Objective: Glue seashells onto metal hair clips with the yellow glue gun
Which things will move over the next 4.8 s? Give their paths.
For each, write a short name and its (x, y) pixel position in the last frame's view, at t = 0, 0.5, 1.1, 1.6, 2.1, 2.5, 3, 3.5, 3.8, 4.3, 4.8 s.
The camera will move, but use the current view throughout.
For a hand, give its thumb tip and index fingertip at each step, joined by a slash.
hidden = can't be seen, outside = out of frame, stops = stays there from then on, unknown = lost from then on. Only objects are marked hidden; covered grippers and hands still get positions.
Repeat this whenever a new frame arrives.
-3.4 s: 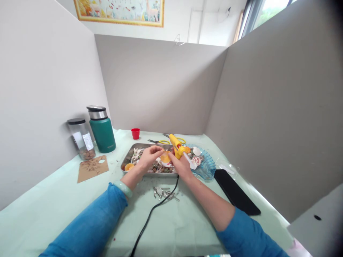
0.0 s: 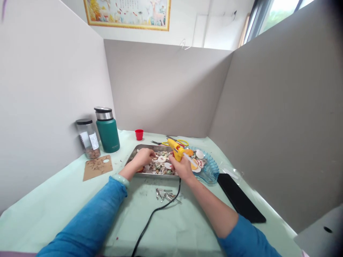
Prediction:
yellow hot glue gun: (176, 148) (179, 145) (160, 145) (162, 146) stops
orange seashell with hair clip: (194, 164) (194, 164) (194, 164) (191, 164) (190, 160) (190, 161) (194, 154) (199, 156) (199, 155) (199, 154) (196, 154)
left hand: (153, 158)/(156, 159) (173, 163)/(175, 154) (168, 159)/(167, 157) (170, 161)/(167, 159) (169, 161)/(167, 161) stops
right hand: (170, 157)/(170, 154) (174, 152)/(172, 149) (192, 152)/(190, 153) (191, 158)/(189, 158) (192, 153)/(191, 154) (197, 158)/(196, 159) (201, 152)/(200, 154) (200, 152)/(201, 156) (199, 158)/(199, 154) (203, 152)/(202, 153) (196, 150)/(198, 153)

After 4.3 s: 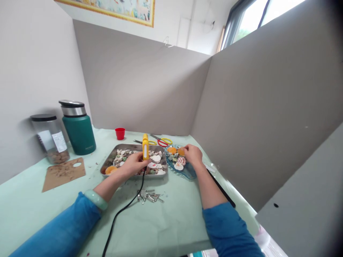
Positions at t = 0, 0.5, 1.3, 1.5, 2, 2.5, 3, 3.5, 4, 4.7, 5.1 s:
yellow hot glue gun: (145, 146) (146, 146) (154, 146) (156, 147) (167, 145) (165, 146) (164, 147) stops
orange scallop shell: (109, 170) (109, 170) (109, 170) (109, 170) (109, 170) (109, 170) (111, 170) (127, 163) (131, 165) (134, 159) (131, 151)
pale orange scallop shell: (114, 171) (114, 171) (114, 171) (114, 171) (114, 171) (114, 171) (118, 170) (132, 161) (134, 168) stops
left hand: (152, 161)/(149, 161) (152, 161)/(150, 161) (151, 166)/(154, 165) (151, 168)/(155, 167) (134, 150)/(134, 152) (119, 166)/(121, 164) (114, 173)/(118, 169) (129, 157)/(130, 158) (130, 158)/(132, 156) (135, 157)/(134, 158) (134, 147)/(131, 149)
right hand: (185, 149)/(184, 150) (179, 147)/(181, 151) (146, 161)/(149, 154) (145, 161)/(147, 155) (160, 153)/(160, 148) (159, 153)/(159, 150) (158, 154)/(158, 150) stops

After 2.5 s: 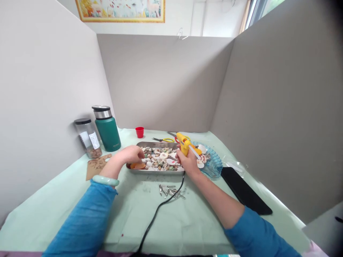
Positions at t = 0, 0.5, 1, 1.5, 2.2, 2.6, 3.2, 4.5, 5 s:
yellow hot glue gun: (184, 143) (183, 144) (182, 144) (182, 144) (181, 144) (180, 144) (177, 146) (173, 147) (173, 148)
orange scallop shell: (134, 166) (135, 165) (148, 159) (152, 161) (154, 155) (152, 148) (158, 151) (151, 147) (152, 153)
pale orange scallop shell: (140, 166) (142, 165) (154, 157) (156, 164) stops
left hand: (142, 162)/(143, 160) (138, 168)/(141, 164) (150, 154)/(151, 154) (151, 154)/(152, 153) (155, 154)/(154, 155) (153, 144)/(151, 146) (163, 148)/(160, 150) (155, 148)/(153, 149) (154, 158)/(152, 157)
right hand: (178, 150)/(178, 147) (177, 151)/(177, 147) (177, 151)/(177, 147) (177, 151)/(176, 147) (176, 152)/(176, 148) (176, 152)/(175, 148) (174, 154)/(173, 149) (170, 159)/(168, 154) (170, 159)/(168, 154)

